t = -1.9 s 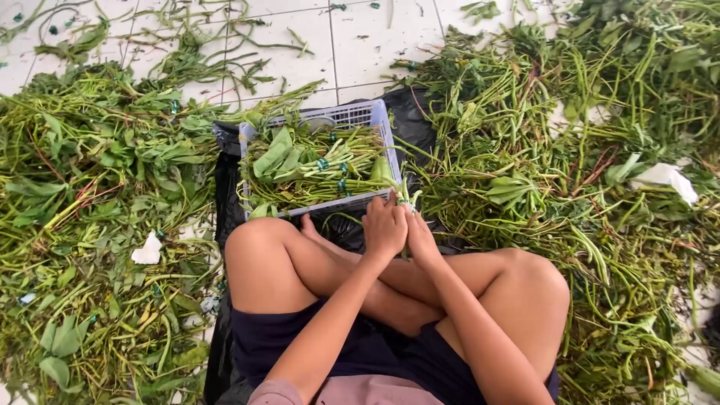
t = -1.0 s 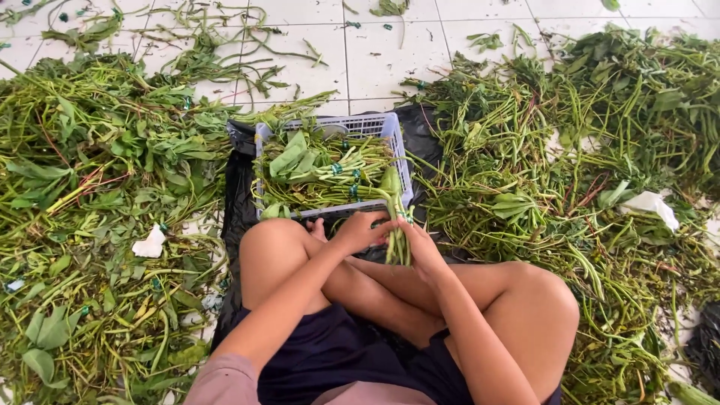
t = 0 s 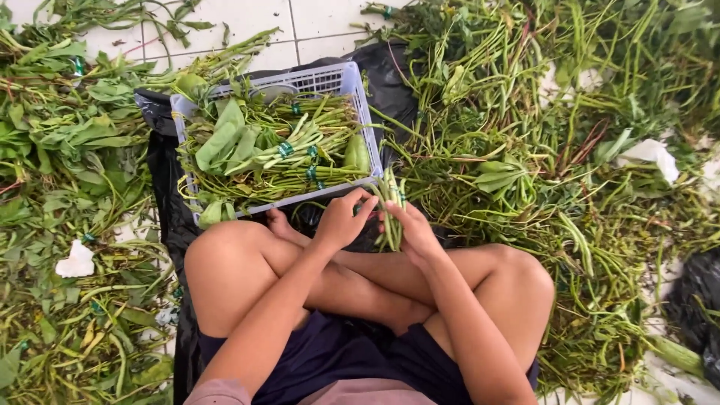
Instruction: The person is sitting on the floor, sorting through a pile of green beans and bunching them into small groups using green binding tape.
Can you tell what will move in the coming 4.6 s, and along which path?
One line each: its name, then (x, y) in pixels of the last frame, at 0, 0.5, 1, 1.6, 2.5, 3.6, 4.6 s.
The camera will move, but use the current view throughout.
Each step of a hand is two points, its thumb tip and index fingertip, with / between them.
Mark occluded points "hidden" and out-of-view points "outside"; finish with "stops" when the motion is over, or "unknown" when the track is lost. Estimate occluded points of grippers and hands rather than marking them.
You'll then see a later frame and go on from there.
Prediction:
bunch of green beans: (391, 209) (413, 188) (390, 194) (388, 195) (366, 225) (347, 216) (340, 212)
roll of green binding tape: (362, 206) (360, 190) (362, 200) (394, 222) (391, 208) (392, 189) (369, 191)
left hand: (374, 197)/(372, 204) (370, 184)/(369, 186) (375, 197)/(374, 195) (411, 221)/(410, 215) (361, 193)/(372, 207) (340, 189)/(357, 200) (327, 189)/(342, 189)
right hand: (389, 203)/(385, 204) (406, 186)/(406, 188) (385, 204)/(394, 188) (384, 222)/(387, 195) (374, 212)/(376, 241) (400, 195)/(400, 188) (374, 253)/(377, 248)

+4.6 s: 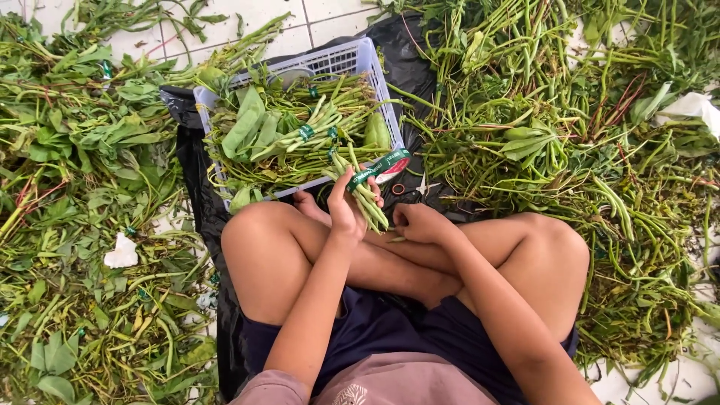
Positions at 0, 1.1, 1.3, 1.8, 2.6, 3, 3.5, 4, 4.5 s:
bunch of green beans: (361, 191) (375, 193) stops
roll of green binding tape: (388, 168) (403, 171) (407, 180) (408, 173) (414, 175) (418, 177) (409, 176) stops
left hand: (347, 168)/(361, 167) (368, 173)/(381, 175) (374, 176)/(388, 181) (374, 174)/(387, 179) (371, 173)/(387, 175) (380, 178)/(390, 180) (372, 173)/(381, 176) (369, 175)/(373, 175) (374, 173)/(379, 180)
right hand: (398, 231)/(400, 226) (410, 207)/(415, 192) (409, 209)/(410, 195) (414, 204)/(412, 196) (405, 188)/(423, 191) (399, 189)/(417, 188) (395, 201)/(391, 192) (401, 194)/(394, 190) (415, 175)/(410, 180)

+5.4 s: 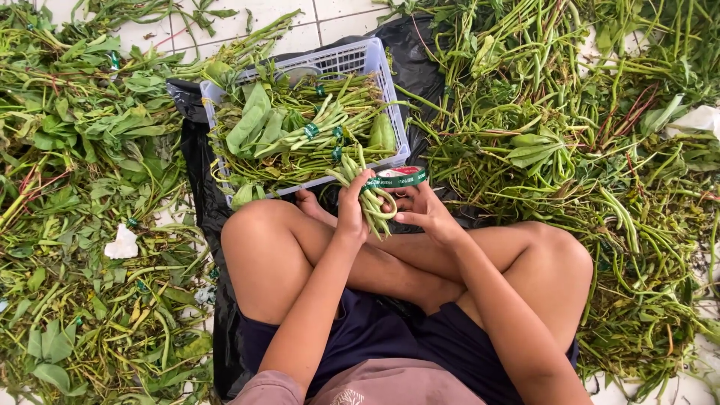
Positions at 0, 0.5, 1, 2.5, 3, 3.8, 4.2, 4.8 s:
bunch of green beans: (366, 194) (367, 194) (370, 191) (383, 189) (380, 189) (385, 193) (375, 198) (370, 200)
roll of green binding tape: (402, 177) (403, 174) (407, 170) (443, 186) (436, 181) (448, 183) (433, 185) (427, 180)
left hand: (364, 173)/(373, 180) (378, 176)/(375, 177) (395, 181)/(380, 175) (398, 195)/(386, 179) (401, 194)/(389, 179) (408, 199)/(399, 185) (386, 185)/(392, 183) (381, 190)/(386, 195)
right hand: (396, 220)/(400, 175) (394, 215)/(407, 171) (402, 206)/(421, 161) (451, 170)/(434, 176) (444, 180)/(428, 180) (461, 168)/(443, 173) (441, 172)/(427, 176) (433, 169)/(427, 169)

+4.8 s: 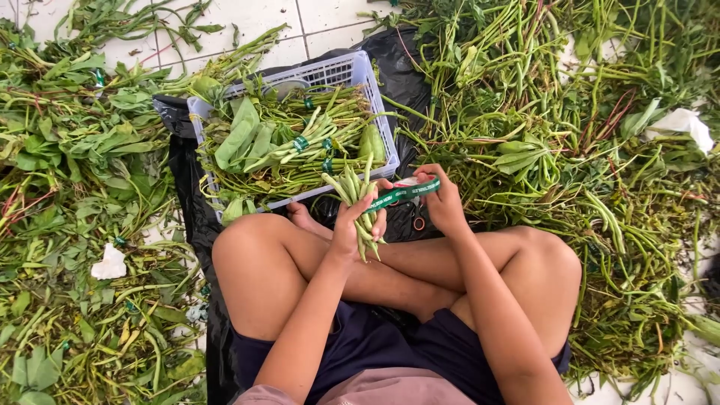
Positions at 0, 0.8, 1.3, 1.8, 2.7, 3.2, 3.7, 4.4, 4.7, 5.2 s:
bunch of green beans: (359, 207) (374, 207) (393, 222) (403, 220) (417, 217) (413, 207) (415, 206) (425, 201) (404, 212) (387, 218)
roll of green binding tape: (414, 187) (404, 201) (385, 217) (385, 217) (385, 219) (379, 213) (380, 217) (362, 208) (368, 213) (440, 210)
left hand: (369, 197)/(374, 202) (382, 189)/(389, 197) (402, 205)/(405, 203) (414, 203)/(394, 188) (397, 221)/(392, 211) (393, 214)/(388, 209) (396, 214)/(390, 210) (368, 203)/(368, 201) (385, 207)/(382, 204) (451, 212)/(453, 202)
right hand: (419, 175)/(414, 176) (413, 203)/(399, 202) (394, 225)/(393, 227) (393, 226)/(402, 224) (415, 216)/(410, 209) (418, 203)/(411, 196) (418, 201)/(412, 192) (422, 197)/(418, 193) (399, 214)/(404, 197) (389, 240)/(389, 224)

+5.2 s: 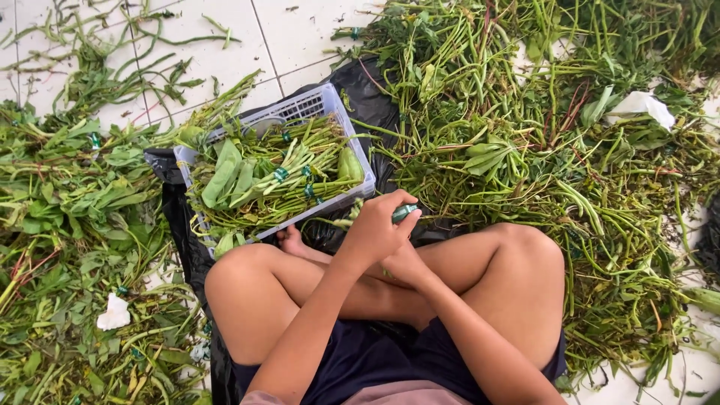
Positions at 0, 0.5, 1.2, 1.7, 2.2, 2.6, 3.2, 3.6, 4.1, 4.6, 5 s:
bunch of green beans: (366, 231) (383, 251) (408, 243) (399, 235) (386, 219) (398, 207) (375, 213) (371, 212) (374, 215) (379, 234) (385, 236)
roll of green binding tape: (404, 213) (402, 217) hidden hidden hidden (373, 230) hidden hidden hidden hidden hidden
left hand: (414, 213)/(415, 204) (419, 194)/(408, 196) (382, 232)/(396, 213) (402, 228)/(397, 225) (390, 215)/(379, 218) (387, 212)/(381, 212) (367, 222)/(357, 211) (368, 222)/(357, 217) (369, 221)/(357, 218) (385, 211)/(383, 212) (392, 223)/(386, 217)
right hand: (370, 251)/(369, 236) (368, 247)/(384, 265) (414, 212)/(402, 246) (407, 203)/(392, 243) (384, 228)/(385, 223) (392, 216)/(395, 212) (386, 215)/(385, 210) (397, 224)/(400, 211) (398, 212)/(402, 211) (403, 211)/(396, 221) (403, 217)/(392, 212)

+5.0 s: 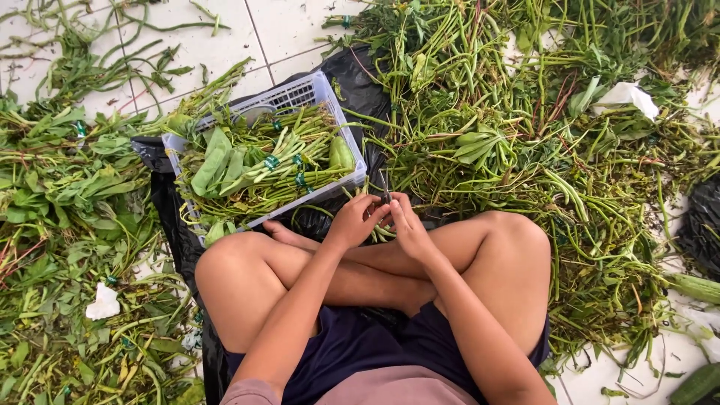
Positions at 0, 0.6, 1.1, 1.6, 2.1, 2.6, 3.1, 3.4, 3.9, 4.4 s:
bunch of green beans: (378, 219) (372, 215) (371, 212) (367, 209) (368, 208) (365, 211) (358, 206) stops
roll of green binding tape: hidden hidden hidden hidden (352, 210) (347, 211) (336, 204) stops
small metal scissors: (385, 194) (383, 210) (386, 216) (382, 221) (378, 229) (375, 239) (367, 235) stops
left hand: (385, 206)/(379, 201) (365, 222)/(357, 220) (356, 217)/(357, 217) (367, 222)/(353, 206) (354, 217)/(346, 214) (352, 221)/(337, 214) (341, 210)/(337, 210) (338, 209)/(337, 212) (333, 215)/(337, 221) (344, 208)/(338, 215)
right hand: (396, 201)/(385, 197) (389, 216)/(378, 206) (389, 213)/(382, 206) (377, 228)/(376, 218) (378, 224)/(377, 230) (370, 237)/(373, 244) (361, 235)/(366, 238) (359, 235)/(364, 240) (365, 233)/(365, 232) (367, 237)/(367, 236)

